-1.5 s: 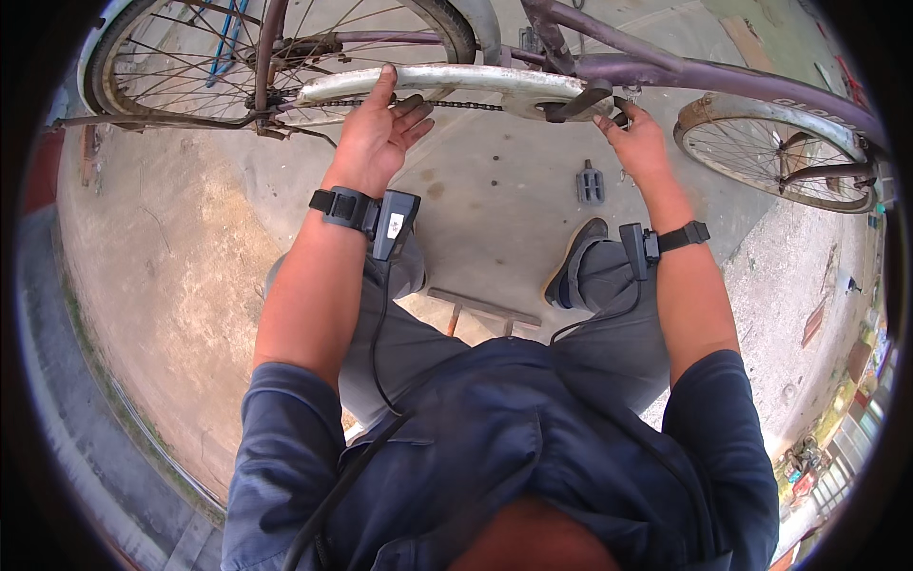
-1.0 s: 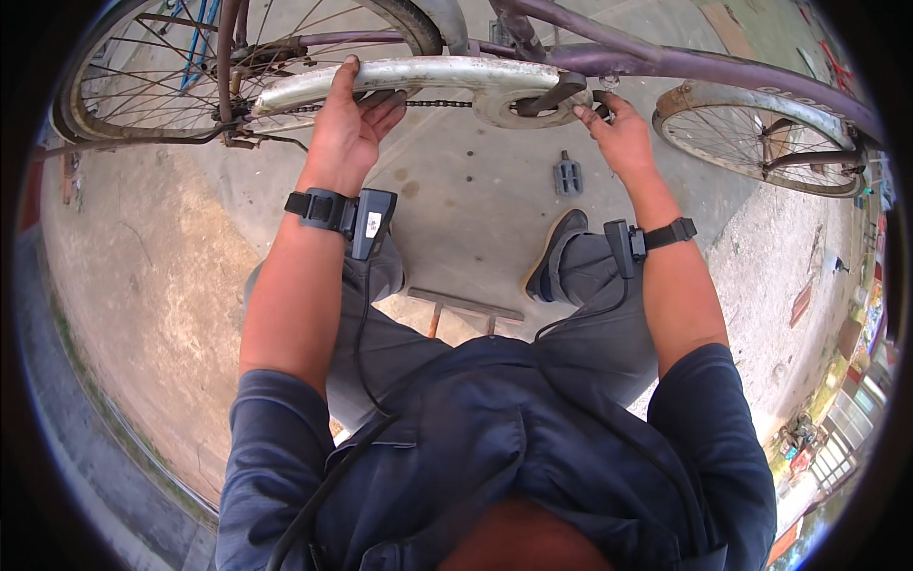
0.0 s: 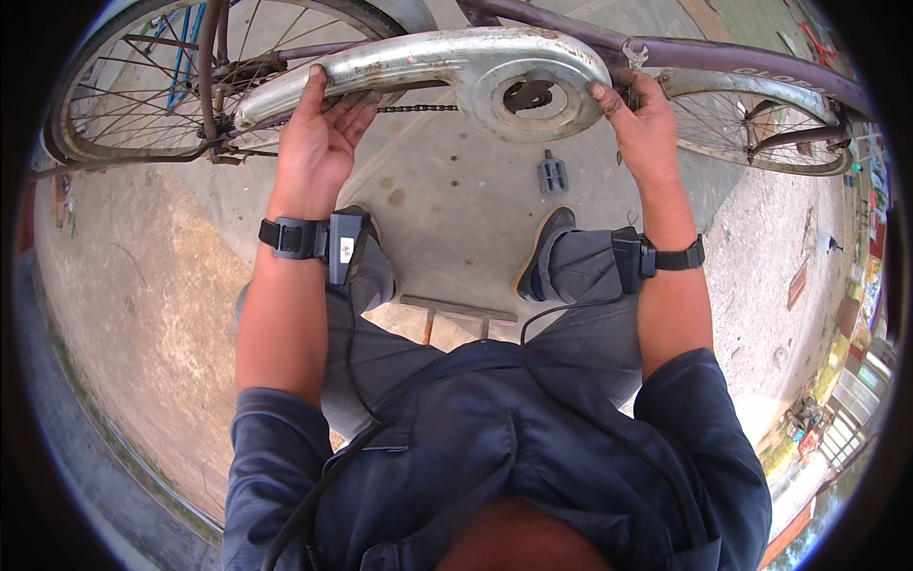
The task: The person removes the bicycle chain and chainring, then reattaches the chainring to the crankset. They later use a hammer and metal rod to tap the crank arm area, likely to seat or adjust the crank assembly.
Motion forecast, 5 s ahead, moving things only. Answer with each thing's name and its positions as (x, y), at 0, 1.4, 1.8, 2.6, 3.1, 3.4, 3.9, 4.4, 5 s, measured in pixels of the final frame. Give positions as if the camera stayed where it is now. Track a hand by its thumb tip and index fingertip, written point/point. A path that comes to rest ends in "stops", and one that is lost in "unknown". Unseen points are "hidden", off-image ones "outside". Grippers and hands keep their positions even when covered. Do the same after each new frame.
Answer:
silver metal chain guard: (439, 60) (793, 146) (790, 250) hidden hidden hidden hidden (694, 199) (694, 199)
silver open-end wrench: (632, 89) hidden (835, 342) (690, 140) (588, 145) (520, 148) stops
chainring with crank arm: (526, 96) (526, 96) (526, 96) (526, 96) (526, 96) (513, 79) (512, 88) (482, 149) (460, 166)
dark bicycle chain: (407, 108) (407, 108) (407, 108) (407, 108) (407, 108) (407, 108) (351, 79) (353, 112) (366, 116)
left hand: (313, 71)/(340, 71) (309, 74)/(360, 64) (327, 80)/(364, 74) (405, 72)/(415, 81) (395, 75)/(409, 80) (398, 80)/(410, 84) (414, 83)/(424, 89) (453, 151)/(470, 176) (464, 216)/(474, 216)

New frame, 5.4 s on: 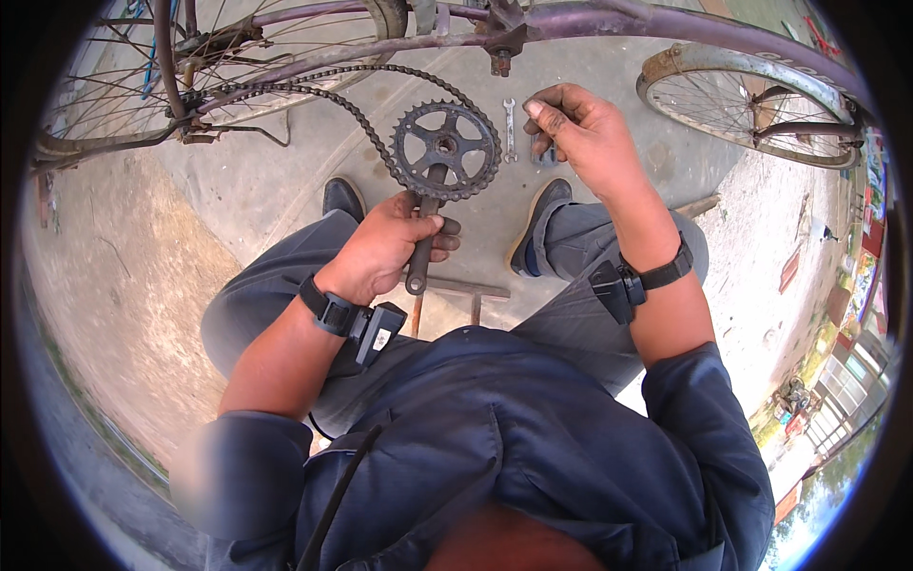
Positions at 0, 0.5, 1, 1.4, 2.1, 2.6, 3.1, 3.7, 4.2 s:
chainring with crank arm: (444, 151) (443, 154) (434, 155) (410, 155) (372, 154) (362, 124) (374, 128) stops
dark bicycle chain: (335, 93) (330, 94) (332, 96) (314, 102) (300, 99) (291, 94) stops
left hand: (437, 216)/(442, 206) (434, 219)/(440, 207) (431, 213)/(437, 205) (413, 195)/(416, 199) (369, 144)/(373, 142) (365, 112)/(381, 112) (477, 51)/(504, 60) (470, 49)/(497, 55) (470, 82)/(494, 95)
right hand: (528, 105)/(524, 107) (541, 79)/(534, 82) (547, 66)/(542, 66) (550, 62)/(545, 60) (602, 60)/(589, 56) (596, 61)/(584, 57) (614, 69)/(597, 63) (616, 74)/(606, 74) (516, 18)/(533, 31)

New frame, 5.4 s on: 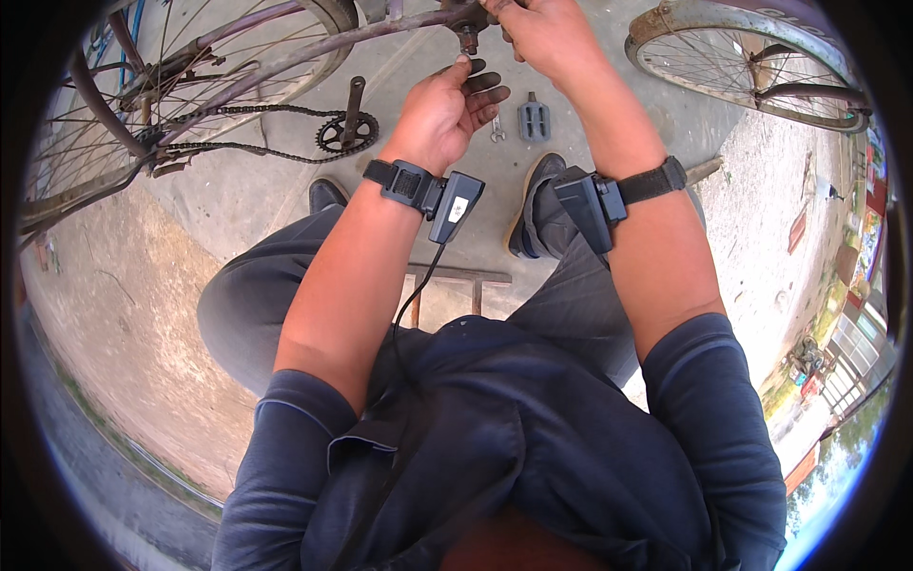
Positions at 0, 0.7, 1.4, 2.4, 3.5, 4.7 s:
left hand: (460, 61)/(481, 68) (468, 50)/(485, 53) (470, 48)/(488, 56) (460, 59)/(481, 70) (134, 271)/(157, 238) (169, 258)/(194, 227)
right hand: outside/(495, 15) outside/(495, 20) outside/(497, 22) outside/(507, 24) outside/(550, 4) (426, 53)/(446, 67)

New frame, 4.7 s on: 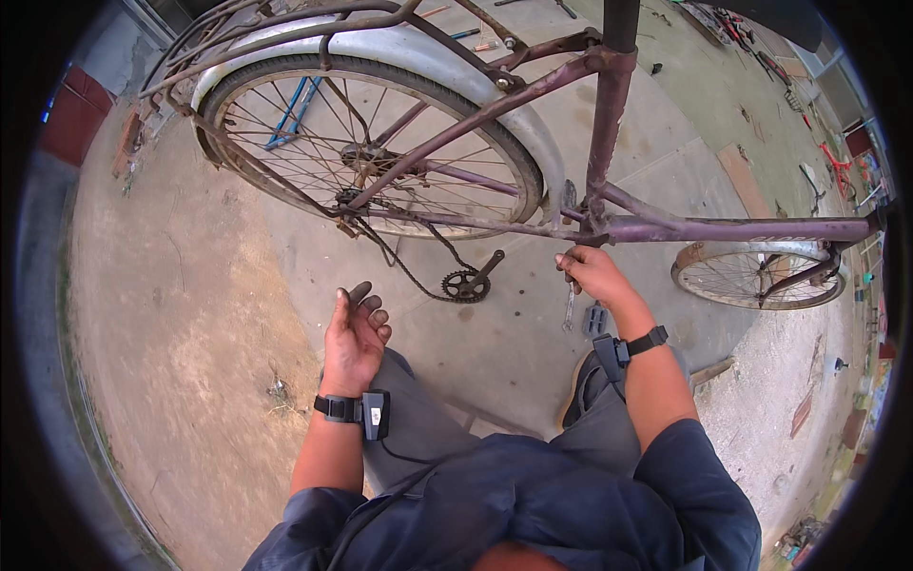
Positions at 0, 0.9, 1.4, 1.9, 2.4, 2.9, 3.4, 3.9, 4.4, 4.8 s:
wooden folding stool with pink woven seat: (494, 424) (494, 424) (494, 424) (494, 424) (494, 424) (494, 424) (471, 424) (491, 464) (471, 407) (466, 418)
left hand: (337, 292)/(366, 287) (327, 290)/(356, 281) (325, 286)/(358, 278) (326, 283)/(358, 276) (324, 284)/(359, 274) (319, 291)/(355, 278) (321, 300)/(356, 293) (315, 346)/(348, 342) (344, 382)/(363, 388) (358, 397)/(387, 398)
right hand: (556, 258)/(562, 270) (537, 275)/(544, 284) (619, 288)/(620, 296) (631, 304)/(631, 314) (607, 305)/(607, 313) (507, 386)/(512, 385) (486, 463)/(480, 462) (491, 449)/(497, 438) (506, 375)/(516, 378) (515, 349)/(521, 365)

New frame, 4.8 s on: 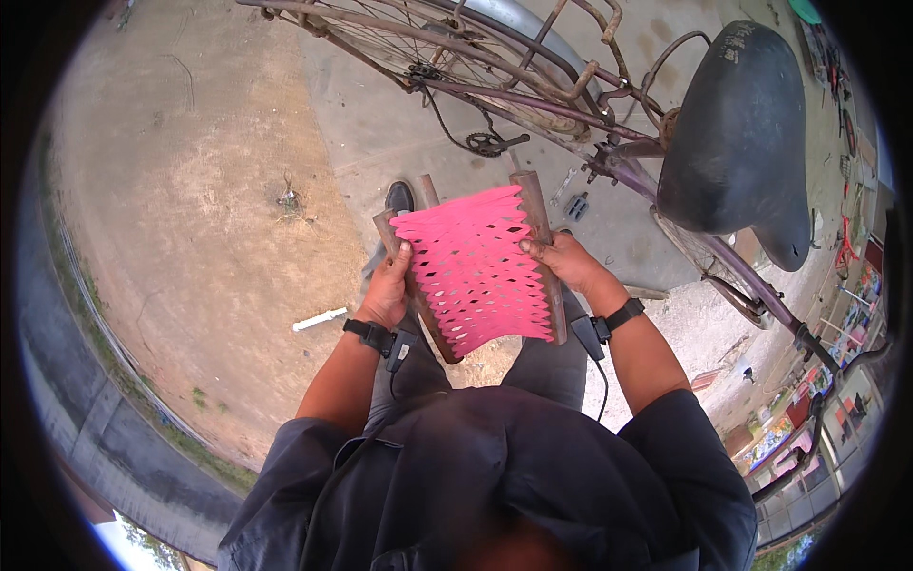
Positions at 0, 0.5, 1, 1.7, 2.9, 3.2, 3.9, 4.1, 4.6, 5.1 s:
wooden folding stool with pink woven seat: (474, 271) (350, 230) (164, 237) (97, 134) hidden hidden hidden (819, 64) (820, 65) (801, 75)
left hand: (404, 243)/(418, 240) (251, 246)/(280, 223) (105, 277)/(127, 261) unknown
right hand: (523, 245)/(521, 248) (405, 175)/(427, 162) outside outside (594, 62)/(566, 87) (550, 85)/(531, 97) (478, 73)/(464, 83) outside outside outside

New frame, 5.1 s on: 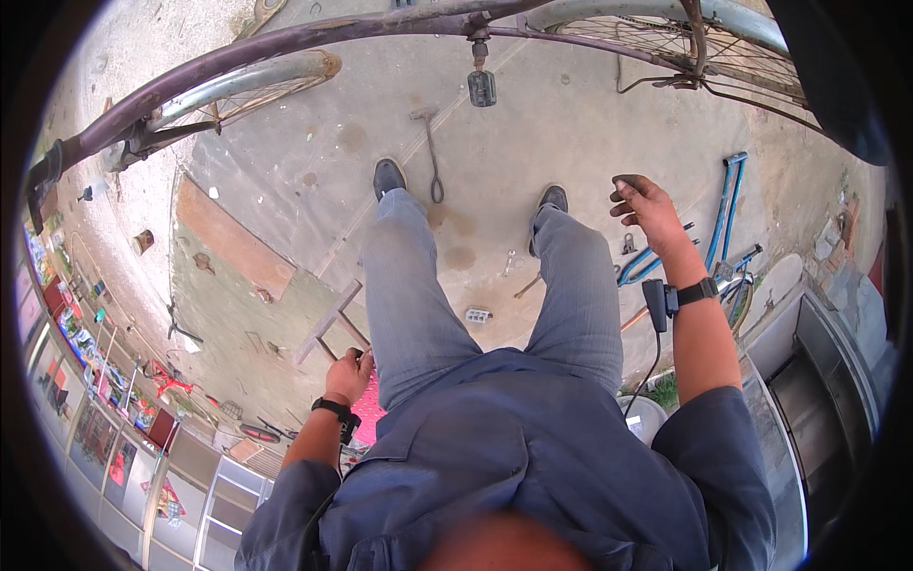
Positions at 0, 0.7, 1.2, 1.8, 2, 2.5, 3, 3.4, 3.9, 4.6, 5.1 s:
wooden folding stool with pink woven seat: (364, 393) (478, 316) (479, 295) (475, 243) stops
left hand: (368, 354)/(358, 358) (471, 297)/(461, 293) (441, 262)/(438, 270) (304, 141)/(304, 138) (321, 86)/(328, 82) (470, 36)/(458, 42) (490, 28)/(486, 38) (479, 28)/(482, 38) (476, 29)/(478, 28) stops
right hand: (619, 186)/(614, 185) (568, 168)/(565, 168) (540, 128)/(536, 127) (535, 116)/(534, 108) (529, 109)/(536, 95) (494, 77)/(507, 61) (500, 71)/(513, 58) (492, 70)/(506, 60) (492, 66)/(506, 55) (499, 67)/(512, 55) (502, 67)/(514, 54)

